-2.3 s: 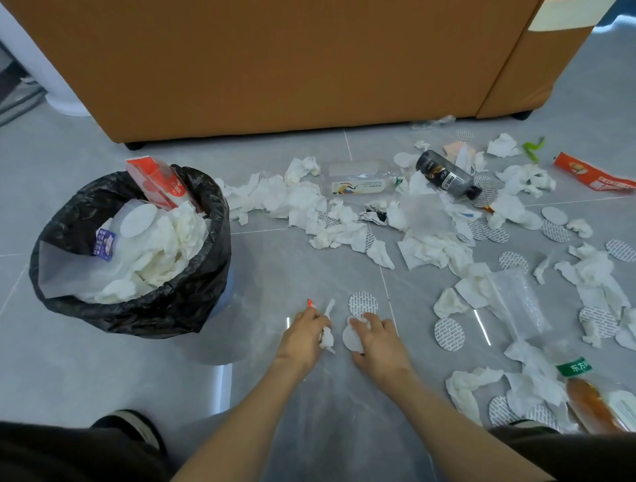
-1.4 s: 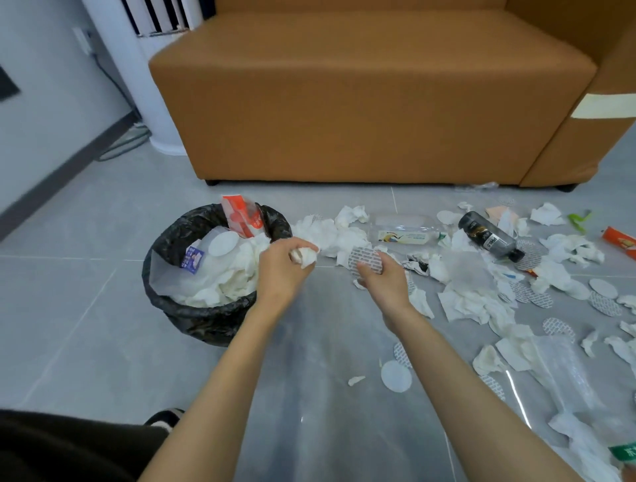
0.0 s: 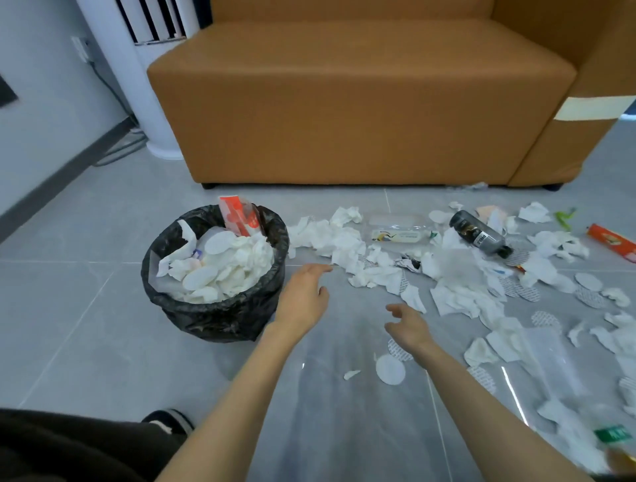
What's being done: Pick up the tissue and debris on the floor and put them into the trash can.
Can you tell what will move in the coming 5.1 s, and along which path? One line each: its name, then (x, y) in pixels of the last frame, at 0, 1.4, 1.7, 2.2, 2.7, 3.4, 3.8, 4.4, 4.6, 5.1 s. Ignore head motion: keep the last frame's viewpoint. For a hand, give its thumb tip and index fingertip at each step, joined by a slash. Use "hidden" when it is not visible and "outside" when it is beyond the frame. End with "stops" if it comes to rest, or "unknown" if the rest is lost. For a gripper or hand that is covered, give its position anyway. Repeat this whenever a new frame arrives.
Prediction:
plain white round seal: (391, 370) (396, 407) (399, 407) (394, 383) (395, 380) (396, 384) (403, 364) (322, 251) (271, 238) (243, 245)
printed round seal: (399, 349) (399, 349) (399, 349) (399, 349) (404, 355) (406, 363) (411, 354) (323, 244) (271, 232) (248, 243)
tiny white paper scrap: (351, 375) (358, 380) (355, 381) (360, 370) (375, 355) (371, 345) (368, 338) (274, 256) (216, 250) hidden
left hand: (321, 286)/(330, 263) (345, 377)/(352, 379) (345, 377)/(351, 378) (350, 367)/(355, 365) (370, 356)/(371, 345) (375, 353)/(373, 350) (355, 335)/(360, 338) (270, 243)/(275, 247) (212, 236)/(220, 241) (233, 241)/(234, 225)
right hand: (389, 327)/(387, 308) (400, 410)/(401, 376) (410, 409)/(408, 382) (399, 387)/(406, 368) (397, 383)/(399, 355) (398, 384)/(413, 360) (402, 362)/(411, 352) (316, 253)/(329, 242) (261, 239)/(272, 227) (300, 251)/(301, 237)

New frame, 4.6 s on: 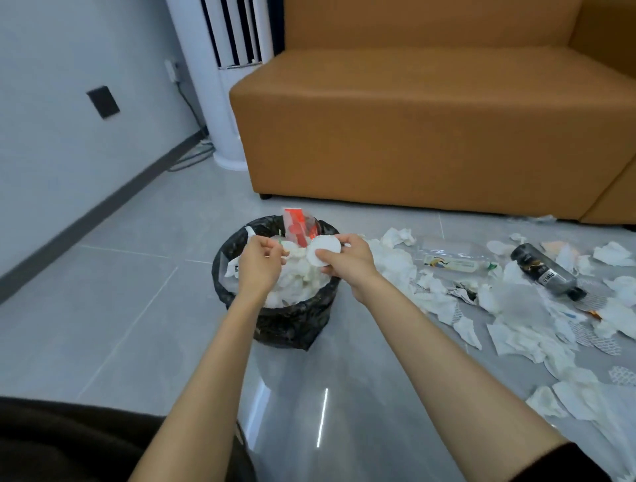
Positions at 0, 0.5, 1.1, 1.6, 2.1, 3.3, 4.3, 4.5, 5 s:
plain white round seal: (323, 250) (304, 255) (282, 261) (282, 261) (282, 261) (282, 261) (282, 261) (282, 261) hidden
printed round seal: (326, 244) (312, 254) (296, 264) (296, 264) (296, 264) (296, 264) (296, 264) (296, 264) hidden
bunch of tissues and printed seals: outside outside outside outside outside (483, 394) (466, 384) (446, 330) (316, 237)
left hand: (274, 244)/(280, 250) (292, 250)/(293, 235) (442, 328)/(447, 313) (501, 375)/(508, 358) (516, 396)/(523, 379) (452, 409)/(460, 375) (437, 383)/(430, 378) (419, 326)/(414, 320) (298, 236)/(298, 234)
right hand: (319, 251)/(329, 240) (354, 266)/(355, 252) (515, 382)/(516, 369) (552, 453)/(620, 454) (541, 461)/(624, 481) (479, 420)/(494, 394) (479, 374)/(477, 379) (456, 320)/(455, 323) (335, 238)/(336, 237)

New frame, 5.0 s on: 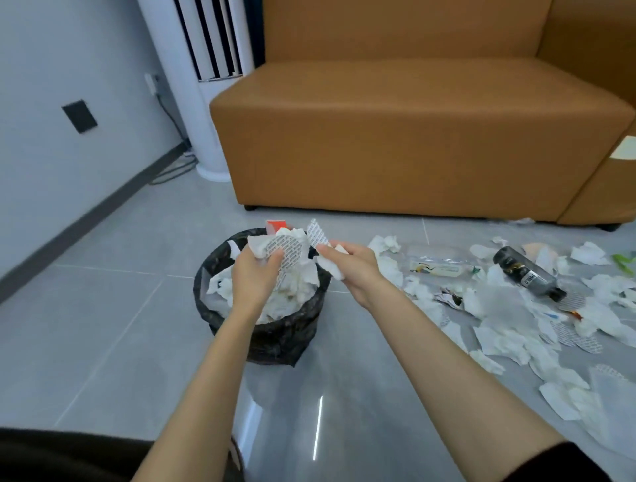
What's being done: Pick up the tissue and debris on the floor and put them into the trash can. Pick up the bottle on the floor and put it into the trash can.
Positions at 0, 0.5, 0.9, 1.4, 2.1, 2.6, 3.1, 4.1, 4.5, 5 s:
bunch of tissues and printed seals: (293, 250) (254, 266) (271, 270) stops
left hand: (278, 249)/(278, 247) (242, 266)/(205, 239) (266, 249)/(250, 220) (419, 282)/(416, 254) (578, 387)/(580, 358) (614, 419)/(621, 392) outside outside outside outside
right hand: (315, 249)/(317, 249) (264, 248)/(268, 233) (318, 245)/(319, 234) (469, 305)/(467, 292) outside outside outside unknown

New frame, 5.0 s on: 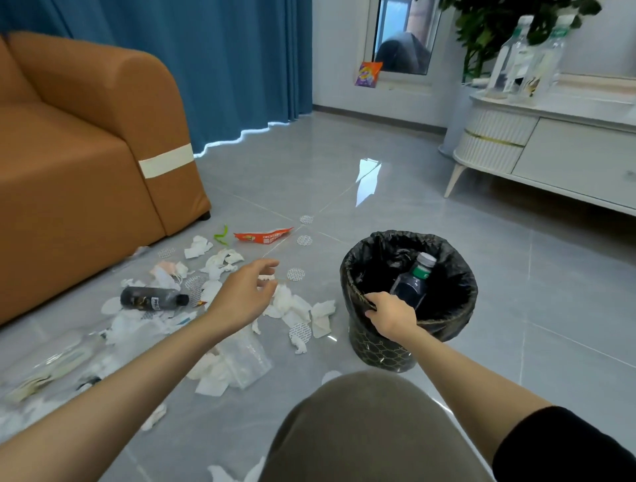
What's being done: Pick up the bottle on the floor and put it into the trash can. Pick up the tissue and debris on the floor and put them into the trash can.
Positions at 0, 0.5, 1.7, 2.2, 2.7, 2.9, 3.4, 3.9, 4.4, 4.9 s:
gold-patterned trash can with black liner: (407, 298) (338, 277) (325, 287) stops
long crumpled white tissue: (237, 473) (237, 473) (237, 473) outside (118, 465) (147, 435) (158, 445) (154, 466) (139, 441) outside
crumpled white tissue: hidden hidden hidden (57, 434) (57, 434) (57, 434) (57, 434) (42, 458) (65, 435) outside
left hand: (274, 276)/(279, 257) (182, 276)/(191, 256) (7, 391)/(20, 368) (17, 445)/(25, 425) (4, 470)/(7, 447) (10, 475)/(14, 451) (58, 454)/(51, 422) (78, 455)/(82, 450) (39, 450)/(43, 435) outside
right hand: (370, 309)/(364, 306) (309, 294)/(295, 279) (131, 395)/(125, 385) outside (96, 463)/(92, 447) (118, 441)/(123, 419) (124, 452)/(120, 433) (120, 461)/(117, 424) (110, 451)/(109, 443) outside

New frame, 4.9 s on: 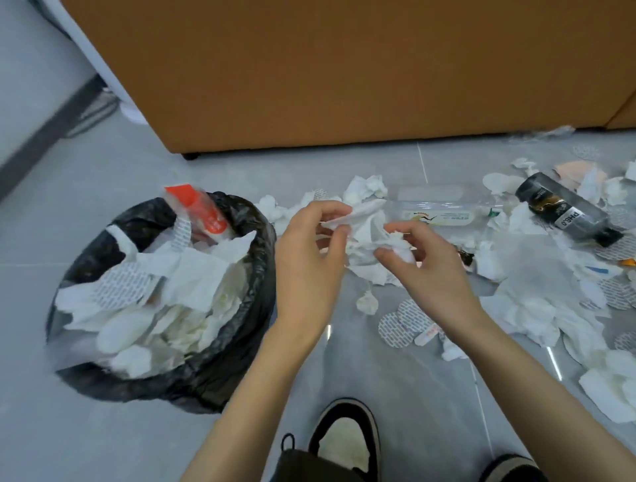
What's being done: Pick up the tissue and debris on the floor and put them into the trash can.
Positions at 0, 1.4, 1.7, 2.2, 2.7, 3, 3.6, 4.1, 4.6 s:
long crumpled white tissue: (388, 244) (192, 274) (175, 265) hidden hidden hidden hidden hidden hidden
crumpled white tissue: (353, 224) (199, 263) (202, 235) (191, 233) stops
small white tissue wad: (368, 303) (368, 303) (368, 303) (368, 303) (368, 304) (368, 304) (369, 305) (383, 320) (415, 338)
printed round seals with paper strip: (407, 324) (407, 324) (407, 324) (407, 324) (407, 324) (392, 327) (394, 334) (409, 335) (470, 357)
left hand: (344, 223)/(354, 211) (182, 300)/(193, 289) (164, 267)/(161, 229) (252, 214)/(256, 174) (366, 282)/(382, 252) (366, 315)/(371, 287) (372, 310)/(371, 294) (386, 321)/(384, 312) (423, 348)/(424, 319)
right hand: (375, 248)/(379, 227) (231, 268)/(235, 265) (221, 242)/(203, 235) (330, 230)/(321, 210) (405, 336)/(407, 310) (430, 333)/(418, 314) (409, 346)/(412, 315) (428, 334)/(438, 318) (480, 367)/(485, 330)

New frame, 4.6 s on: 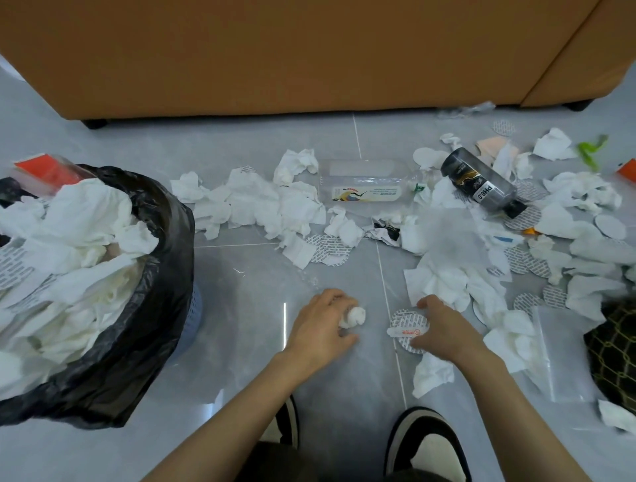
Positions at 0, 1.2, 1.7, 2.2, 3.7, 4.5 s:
small white tissue wad: (354, 317) (328, 273) (125, 189) outside outside outside
printed round seals with paper strip: (409, 330) (376, 290) (246, 199) (103, 244) (5, 285) (5, 285)
bunch of white tissue sheets: (276, 205) (276, 205) (276, 205) (276, 205) (276, 205) (292, 219)
left hand: (358, 328)/(359, 299) (322, 278)/(317, 278) (124, 198)/(112, 200) outside (299, 256)/(298, 228) (316, 249)/(316, 224)
right hand: (411, 342)/(418, 306) (372, 286)/(373, 275) (198, 192)/(206, 175) (12, 227)/(10, 180) (372, 257)/(366, 241) (336, 264)/(335, 221)

